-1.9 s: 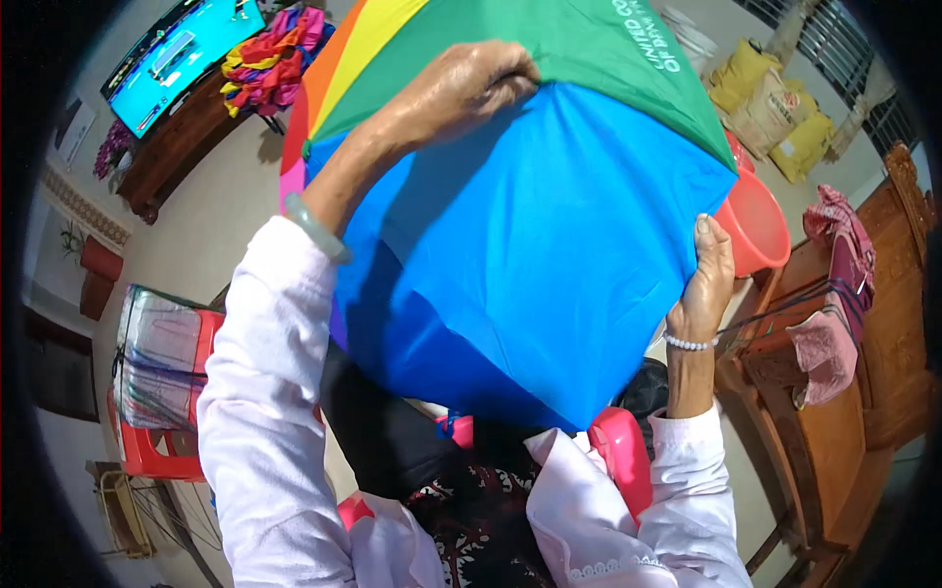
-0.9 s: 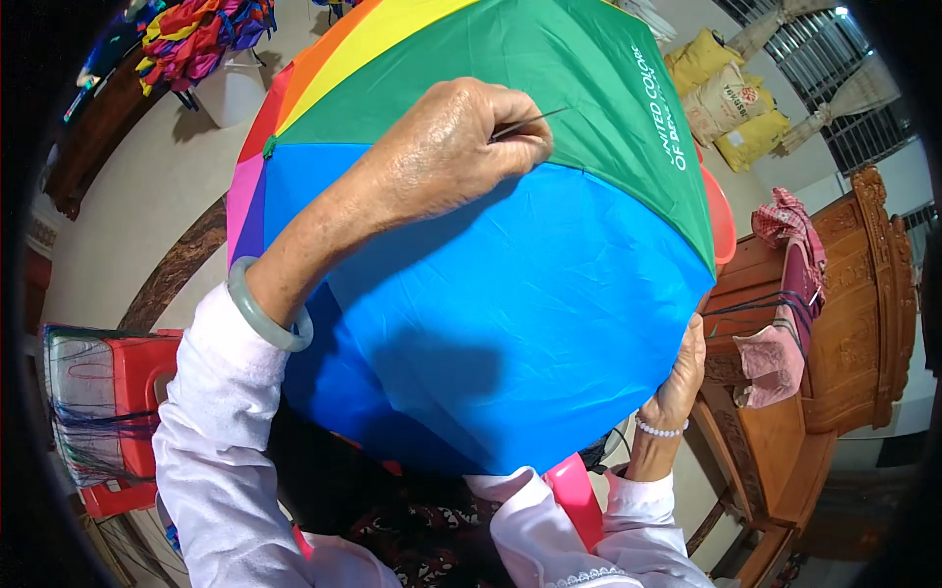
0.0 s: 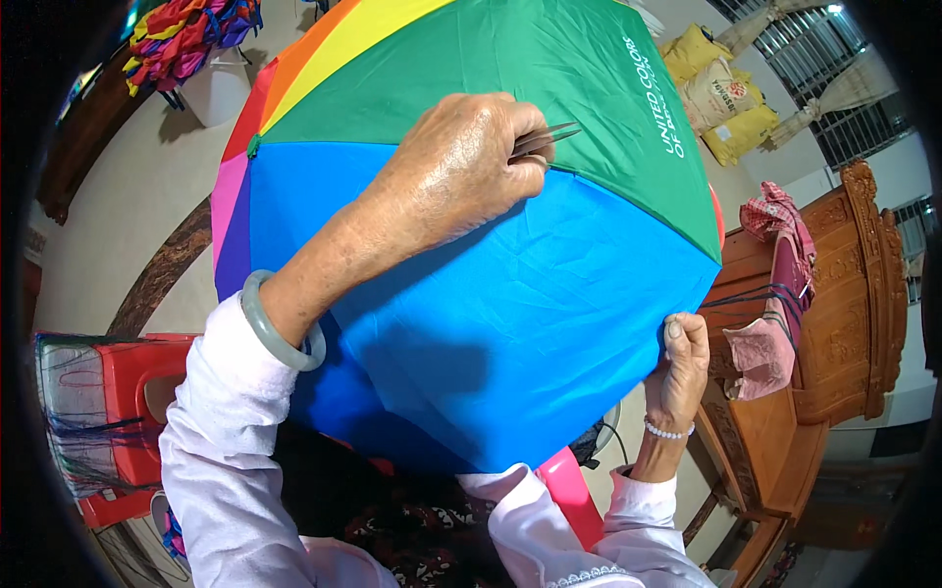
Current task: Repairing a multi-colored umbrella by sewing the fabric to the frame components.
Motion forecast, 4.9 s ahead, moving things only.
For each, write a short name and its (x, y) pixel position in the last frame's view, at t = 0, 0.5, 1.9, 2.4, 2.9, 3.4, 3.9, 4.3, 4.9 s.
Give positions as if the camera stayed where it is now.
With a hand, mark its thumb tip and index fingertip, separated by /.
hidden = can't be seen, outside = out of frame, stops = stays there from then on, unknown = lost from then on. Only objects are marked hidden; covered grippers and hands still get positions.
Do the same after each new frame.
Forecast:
rainbow umbrella: (471, 228) (466, 238) (483, 204) (487, 208) (486, 209) (485, 205) (483, 203) (483, 210) (481, 217)
blue-handled thread snips: (539, 140) (542, 129) (514, 202) (517, 192) (524, 196) (529, 188) (524, 184) (537, 188) (444, 163)
left hand: (522, 164)/(528, 157) (547, 156)/(534, 151) (518, 232)/(473, 200) (513, 220)/(465, 197) (520, 219)/(473, 191) (541, 228)/(474, 191) (546, 218)/(464, 200) (553, 223)/(472, 206) (497, 173)/(480, 156)
right hand: (684, 323)/(682, 322) (742, 277)/(738, 270) (730, 266)/(723, 262) (734, 275)/(729, 271) (730, 277)/(727, 273) (729, 276)/(724, 272) (731, 286)/(726, 282) stops

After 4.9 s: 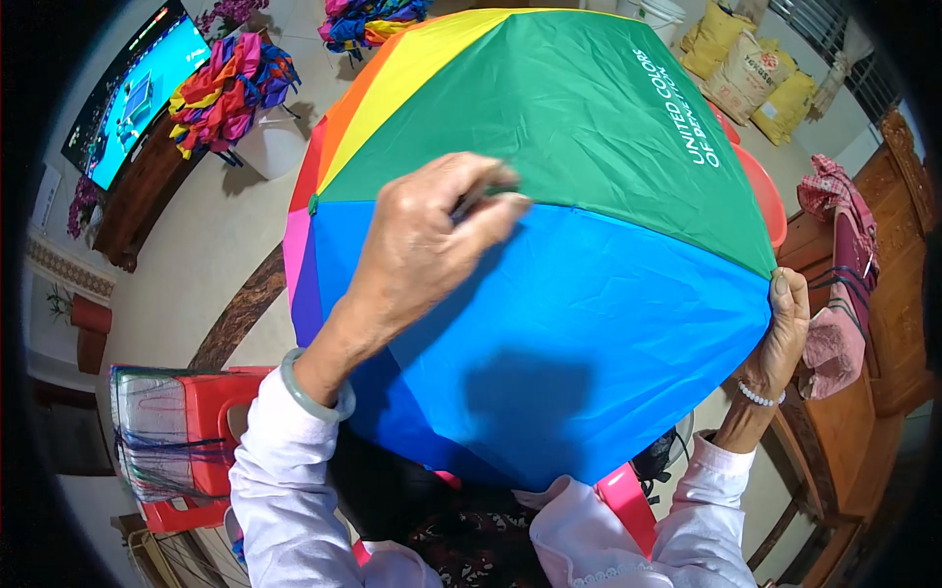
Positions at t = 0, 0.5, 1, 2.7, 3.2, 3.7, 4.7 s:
rainbow umbrella: (527, 243) (492, 247) (478, 255) (255, 154) (173, 518) hidden (356, 345)
blue-handled thread snips: (468, 206) (485, 190) (288, 200) (209, 404) (212, 503) (289, 266) (346, 498)
left hand: (516, 207)/(499, 194) (474, 215)/(464, 203) (305, 202)/(303, 205) (166, 368)/(188, 389) (150, 464)/(171, 483) (226, 244)/(236, 253) (317, 468)/(324, 464)

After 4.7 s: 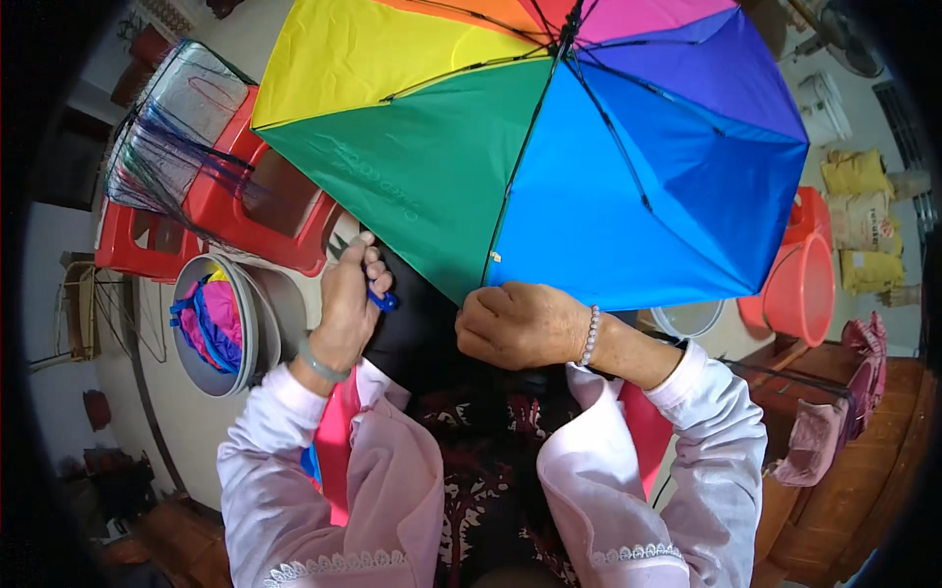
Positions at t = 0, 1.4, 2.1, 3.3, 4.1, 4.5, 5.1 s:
rainbow umbrella: (545, 118) (541, 126) (537, 146) (525, 140) (502, 133) (493, 157) (506, 160)
blue-handled thread snips: (371, 288) hidden (463, 166) (457, 167) (406, 138) (380, 125) (383, 122)
left hand: (363, 234)/(372, 235) (502, 184)/(485, 185) (487, 165)/(481, 180) (473, 176)/(462, 183) (368, 113)/(363, 109) (389, 141)/(375, 155) (390, 147)/(378, 149)
right hand: (484, 334)/(487, 329) (771, 237)/(770, 235) (750, 246)/(748, 245) (726, 265)/(723, 267) (753, 269)/(750, 271) (804, 233)/(802, 228) (622, 252)/(623, 256)

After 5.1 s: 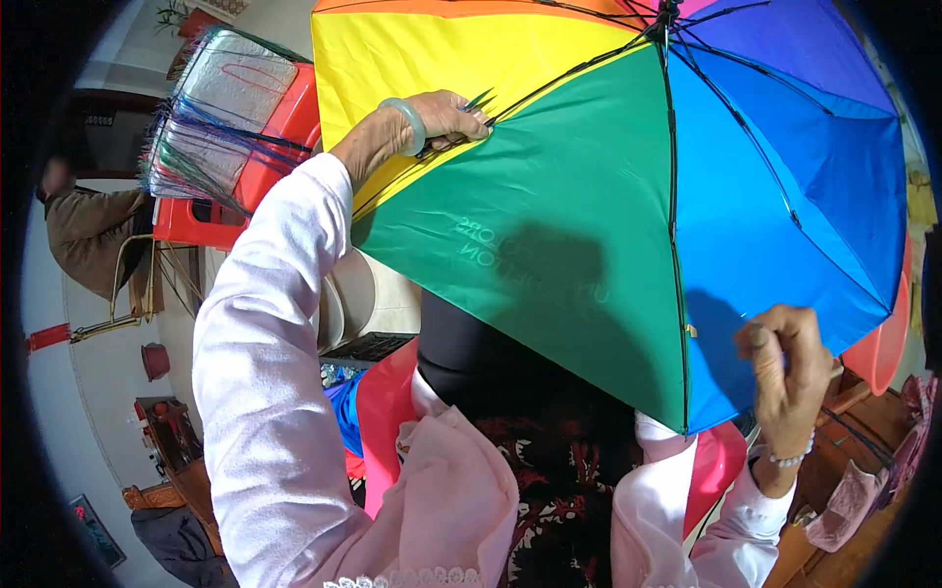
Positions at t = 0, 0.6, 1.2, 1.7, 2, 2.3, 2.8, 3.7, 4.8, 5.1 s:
rainbow umbrella: (626, 162) (629, 102) (622, 99) (631, 149) (629, 164) (623, 168) (619, 181) (622, 169) (616, 173) (616, 184)
blue-handled thread snips: (475, 104) (482, 116) (526, 151) (519, 141) (516, 139) (506, 136) (482, 180) hidden hidden (574, 166)
left hand: (485, 134)/(471, 136) (491, 143)/(484, 140) (527, 171)/(515, 176) (533, 166)/(520, 173) (534, 162)/(519, 170) (523, 163)/(512, 175) (492, 188)/(485, 179) (532, 163)/(517, 158) (593, 205)/(578, 199) (572, 190)/(557, 184)
right hand: (765, 322)/(765, 325) (659, 400)/(661, 394) (604, 381)/(598, 366) (605, 382)/(600, 369) (599, 378)/(596, 369) (600, 375)/(601, 368) (614, 361)/(615, 360) (819, 304)/(820, 295) (610, 343)/(616, 344) (679, 335)/(683, 336)

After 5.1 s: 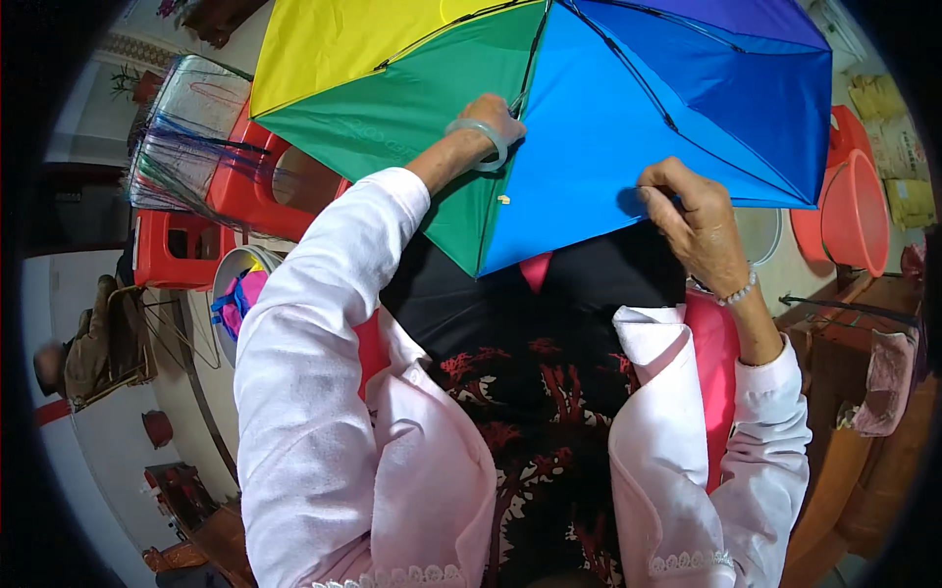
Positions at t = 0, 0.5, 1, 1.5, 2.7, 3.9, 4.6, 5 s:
rainbow umbrella: (548, 96) (552, 100) (542, 78) (538, 79) (512, 75) (545, 119) (532, 159) (536, 157)
blue-handled thread snips: (514, 107) (487, 101) hidden hidden (518, 129) (491, 151) (478, 152) (478, 148)
left hand: (517, 129)/(502, 128) (508, 109)/(504, 127) (424, 88)/(411, 86) (528, 127)/(505, 122) (507, 143)/(495, 140) (511, 156)/(510, 171) (498, 159)/(499, 168) (498, 157)/(501, 164)

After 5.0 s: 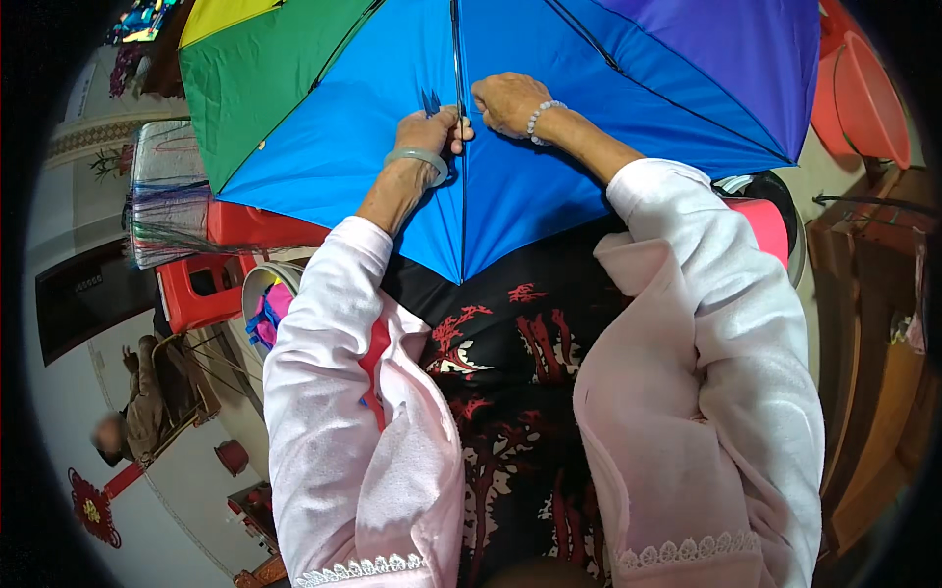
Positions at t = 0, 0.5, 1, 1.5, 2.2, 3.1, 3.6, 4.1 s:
rainbow umbrella: (493, 96) outside outside outside (477, 66) (469, 97) stops
blue-handled thread snips: (431, 106) (443, 118) (443, 111) (441, 113) (412, 116) stops
left hand: (454, 107)/(460, 113) (466, 113)/(472, 135) (466, 104)/(467, 122) (466, 107)/(468, 118) (435, 114)/(451, 122) (429, 116)/(438, 123) stops
right hand: (492, 110)/(489, 105) (489, 112)/(494, 112) (479, 101)/(488, 102) (480, 100)/(488, 103) (485, 103)/(490, 112) (465, 107)/(470, 119) stops

